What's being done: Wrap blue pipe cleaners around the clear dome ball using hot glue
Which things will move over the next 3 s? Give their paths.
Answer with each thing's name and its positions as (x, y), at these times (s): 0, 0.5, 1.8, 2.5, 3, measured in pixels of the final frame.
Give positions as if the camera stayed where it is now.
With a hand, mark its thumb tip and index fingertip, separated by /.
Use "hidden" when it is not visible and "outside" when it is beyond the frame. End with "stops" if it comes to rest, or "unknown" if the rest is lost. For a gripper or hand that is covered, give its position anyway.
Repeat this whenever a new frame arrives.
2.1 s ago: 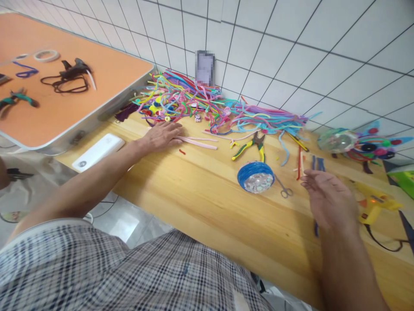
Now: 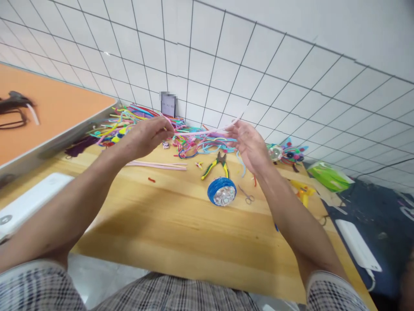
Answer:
single pale pink pipe cleaner: (199, 133) (221, 155) (237, 151) (217, 154) (164, 158)
left hand: (169, 132)/(171, 136) (191, 158)/(188, 162) (232, 158)/(228, 169) (195, 157)/(194, 162) (153, 158)/(154, 161)
right hand: (238, 126)/(232, 123) (252, 141)/(250, 146) (243, 141)/(241, 148) (230, 152)/(233, 151) (243, 173)/(247, 171)

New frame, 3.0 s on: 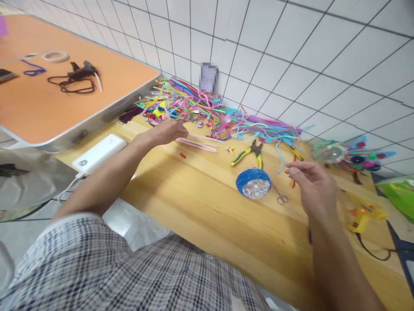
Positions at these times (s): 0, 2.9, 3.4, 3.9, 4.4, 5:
left hand: (186, 134)/(186, 138) (154, 134)/(148, 134) (139, 122)/(134, 125) (140, 113)/(136, 113) (125, 102)/(120, 100) (163, 133)/(165, 126)

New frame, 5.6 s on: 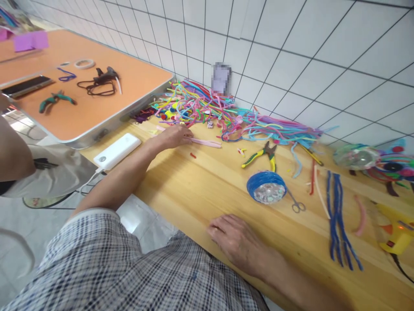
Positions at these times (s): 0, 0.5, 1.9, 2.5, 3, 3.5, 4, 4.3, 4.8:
left hand: (191, 141)/(192, 139) (203, 133)/(200, 135) (203, 130)/(197, 134) (203, 130)/(194, 135) unknown
right hand: (216, 233)/(210, 238) (211, 231)/(208, 235) (202, 229)/(203, 229) (202, 224)/(199, 224) unknown

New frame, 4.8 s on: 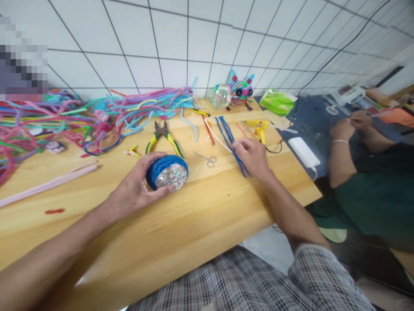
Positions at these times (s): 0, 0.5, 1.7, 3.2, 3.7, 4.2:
clear dome ball wrapped in blue pipe cleaners: (168, 174) (169, 174) (164, 167) (165, 167) (163, 166) (162, 165)
yellow hot glue gun: (259, 129) (259, 129) (210, 154) (205, 166) (201, 173) (192, 179)
left hand: (172, 185)/(165, 156) (178, 188)/(165, 157) (176, 182)/(158, 150) (174, 181)/(158, 151) (174, 180)/(156, 150) (173, 179)/(155, 149)
right hand: (234, 143)/(234, 151) (262, 141)/(270, 139) (206, 166)/(211, 164) (203, 176)/(199, 171) (202, 175)/(193, 171) (198, 179)/(187, 170)

